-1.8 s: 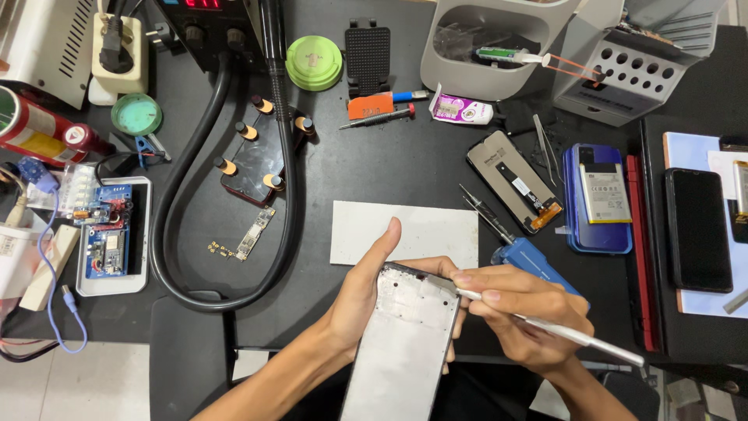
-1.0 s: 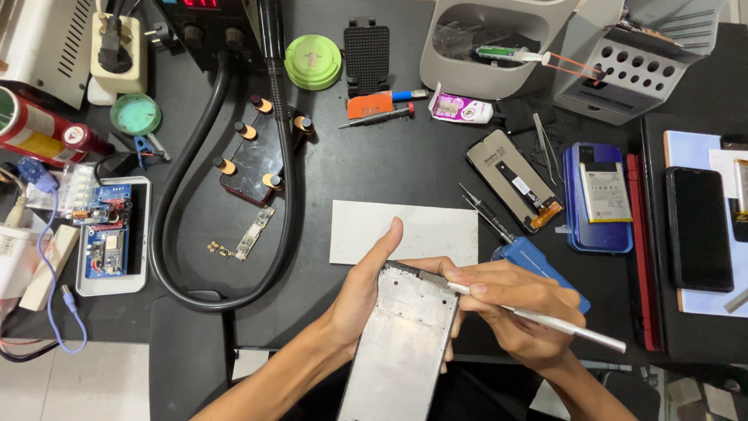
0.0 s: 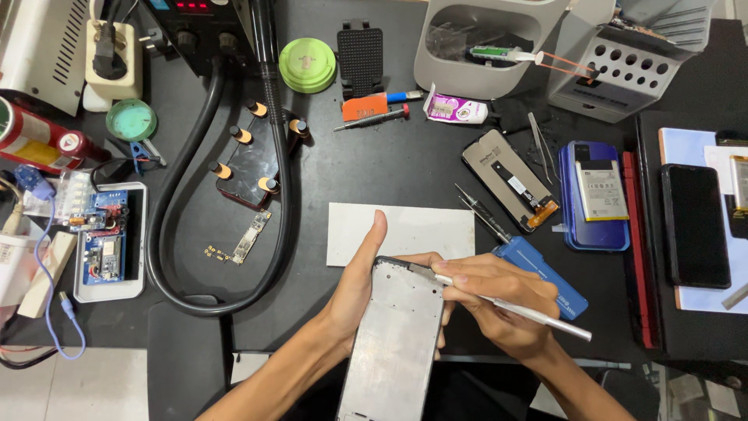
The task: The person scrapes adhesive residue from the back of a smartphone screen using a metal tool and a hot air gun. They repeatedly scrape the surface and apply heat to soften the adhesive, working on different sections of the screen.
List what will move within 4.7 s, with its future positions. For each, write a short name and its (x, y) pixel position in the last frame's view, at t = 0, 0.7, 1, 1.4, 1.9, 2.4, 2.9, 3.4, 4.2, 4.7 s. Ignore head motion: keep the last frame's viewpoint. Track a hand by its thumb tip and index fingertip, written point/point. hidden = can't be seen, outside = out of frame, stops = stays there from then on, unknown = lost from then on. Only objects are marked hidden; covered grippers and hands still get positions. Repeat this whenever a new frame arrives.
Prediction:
silver smartphone frame with black rim: (392, 346) (390, 352) (391, 356) (403, 353) (401, 355) (398, 357) (401, 357) (396, 359) (397, 357) (400, 353)
silver metal scraper knife: (503, 303) (529, 316) (522, 327) (510, 323) (537, 334) (522, 335) (507, 329) (522, 334) (518, 332) (513, 325)
left hand: (373, 210)/(448, 284) (370, 211)/(450, 303) (373, 213)/(458, 301) (372, 217)/(453, 291) (368, 212)/(459, 297) (370, 217)/(459, 295) (374, 223)/(462, 286) (372, 217)/(469, 297) (372, 219)/(462, 298) (375, 215)/(466, 291)
right hand: (450, 294)/(456, 277) (476, 307)/(482, 290) (463, 313)/(474, 292) (447, 302)/(463, 285) (474, 312)/(491, 295) (457, 315)/(474, 295) (446, 313)/(461, 296) (460, 316)/(472, 298) (456, 314)/(469, 297) (454, 309)/(461, 295)

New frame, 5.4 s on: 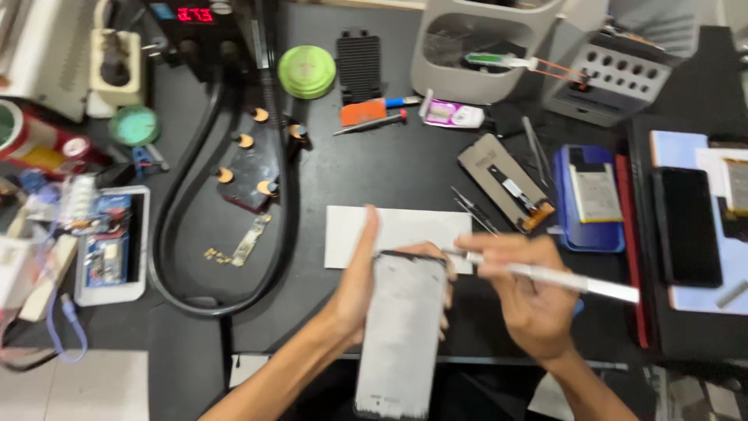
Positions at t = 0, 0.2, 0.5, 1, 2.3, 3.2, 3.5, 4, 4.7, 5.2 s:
silver smartphone frame with black rim: (402, 336) (405, 295) (429, 258) (475, 308) (435, 299) (438, 304) (438, 305) (445, 309) (444, 311) (440, 314)
silver metal scraper knife: (545, 275) (520, 242) (520, 269) (514, 264) stops
blue electric glue remover with metal rod: (577, 306) (577, 306) (577, 306) (554, 266) (535, 275) (571, 289) (565, 294) (567, 309) (570, 314) (557, 310)
left hand: (366, 205)/(446, 276) (361, 191)/(426, 234) (383, 177)/(436, 198) (400, 215)/(480, 235) (414, 239)/(436, 239) (395, 235)/(434, 244) (394, 236)/(434, 243) (403, 238)/(440, 246) (398, 239)/(442, 248) (391, 240)/(437, 248)
right hand: (481, 264)/(485, 256) (498, 263)/(508, 257) (500, 290)/(519, 277) (526, 290)/(547, 246) (549, 263)/(506, 248) (572, 256)/(519, 243) (539, 276)/(507, 249) (539, 271)/(502, 265) (546, 268)/(507, 267) (537, 271)/(500, 250)

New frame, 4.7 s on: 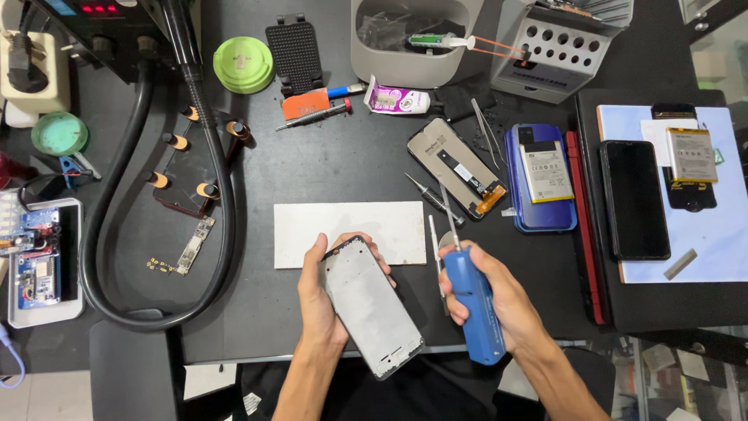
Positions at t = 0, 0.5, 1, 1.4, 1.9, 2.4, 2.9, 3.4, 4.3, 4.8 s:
silver smartphone frame with black rim: (370, 308) (366, 311) (376, 314) (378, 314) (374, 315) (372, 317) (372, 317) (377, 319) (349, 346) (386, 318)
blue electric glue remover with metal rod: (473, 305) (459, 299) (469, 294) (469, 295) (464, 299) (460, 302) (461, 305) (472, 300) (457, 308) (485, 287)
left hand: (319, 236)/(368, 242) (310, 238)/(362, 243) (320, 238)/(371, 246) (320, 238)/(373, 246) (316, 239)/(369, 245) (315, 240)/(368, 248) (316, 241)/(369, 249) (319, 241)/(373, 250) (297, 239)/(377, 276) (329, 239)/(396, 268)
right hand: (476, 254)/(442, 256) (466, 259)/(435, 238) (469, 258)/(462, 256) (477, 261)/(454, 226) (475, 258)/(448, 244) (470, 281)/(446, 231) (463, 283)/(440, 235) (484, 259)/(463, 236) (444, 290)/(423, 271) (452, 287)/(452, 254)

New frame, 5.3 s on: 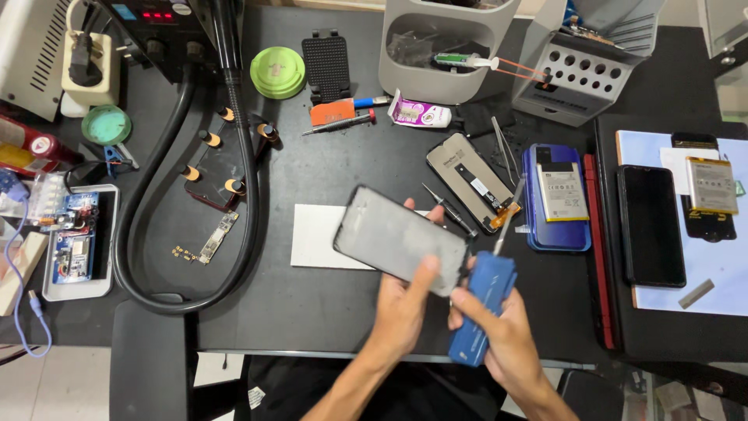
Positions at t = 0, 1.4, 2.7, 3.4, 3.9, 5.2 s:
silver smartphone frame with black rim: (401, 240) (308, 191) (299, 187) (323, 193) (350, 208) (301, 194)
blue electric glue remover with metal rod: (483, 308) (446, 305) (437, 317) stops
left hand: (432, 256)/(407, 205) (258, 181)/(344, 163) (238, 170)/(344, 161) (274, 185)/(351, 167) (323, 171)/(385, 185) (242, 195)/(331, 162)
right hand: (462, 292)/(467, 266) (427, 317)/(436, 275) (417, 328)/(427, 284) (415, 335)/(424, 288) (423, 337)/(424, 286) (411, 330)/(425, 287)

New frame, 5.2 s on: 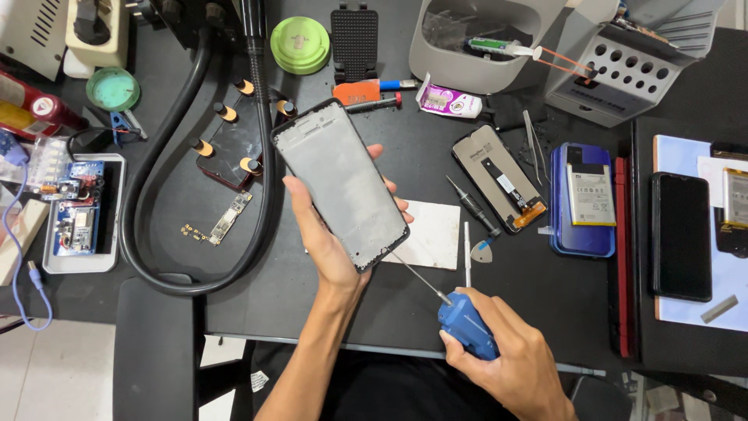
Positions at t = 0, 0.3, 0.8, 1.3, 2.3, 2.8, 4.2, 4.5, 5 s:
silver smartphone frame with black rim: (342, 185) (330, 187) (330, 189) (332, 190) (381, 202) (376, 202) (346, 169) (324, 143) (347, 212)
silver metal scraper knife: (467, 267) (467, 267) (467, 267) (467, 267) (467, 267) (467, 267) (467, 267) (467, 279) (476, 284)
blue electric glue remover with metal rod: (469, 326) (466, 327) (464, 329) (465, 332) (490, 306) (482, 313) (518, 288) stops
left hand: (282, 182)/(374, 150) (269, 198)/(358, 147) (271, 203)/(358, 148) (276, 206)/(361, 152) (353, 168)/(410, 181) (351, 168)/(400, 176) (299, 136)/(370, 117) (336, 137)/(364, 96) (363, 215)/(365, 202)
right hand: (445, 334)/(461, 290) (440, 336)/(456, 292) (441, 341)/(454, 296) (442, 347)/(453, 297) (466, 317)/(478, 272) (461, 327)/(468, 276) (481, 290)/(487, 268) (473, 295)/(477, 266) (470, 315)/(481, 292)

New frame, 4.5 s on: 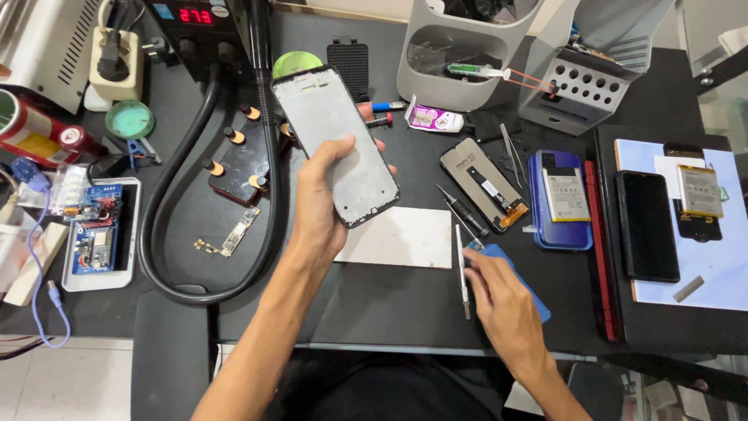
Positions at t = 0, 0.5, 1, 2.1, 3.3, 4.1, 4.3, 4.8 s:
silver smartphone frame with black rim: (338, 146) (352, 212) (387, 213) (371, 201) (312, 206) (343, 179) (359, 203) (351, 235)
silver metal scraper knife: (462, 271) (470, 277) (454, 255) (432, 242) (447, 318) (466, 302) (469, 316) (473, 341)
left hand: (349, 140)/(368, 108) (367, 213)/(367, 204) (368, 251)/(358, 231) (172, 301)/(118, 281) (334, 206)/(365, 192) (354, 176)/(393, 164) (365, 202)/(401, 190) (367, 239)/(397, 222)
right hand: (467, 277)/(468, 251) (466, 298)/(474, 277) (440, 239)/(437, 233) (378, 254)/(409, 214) (405, 274)/(409, 258) (427, 257)/(440, 238) (434, 270)/(444, 254) (436, 289)/(446, 284)

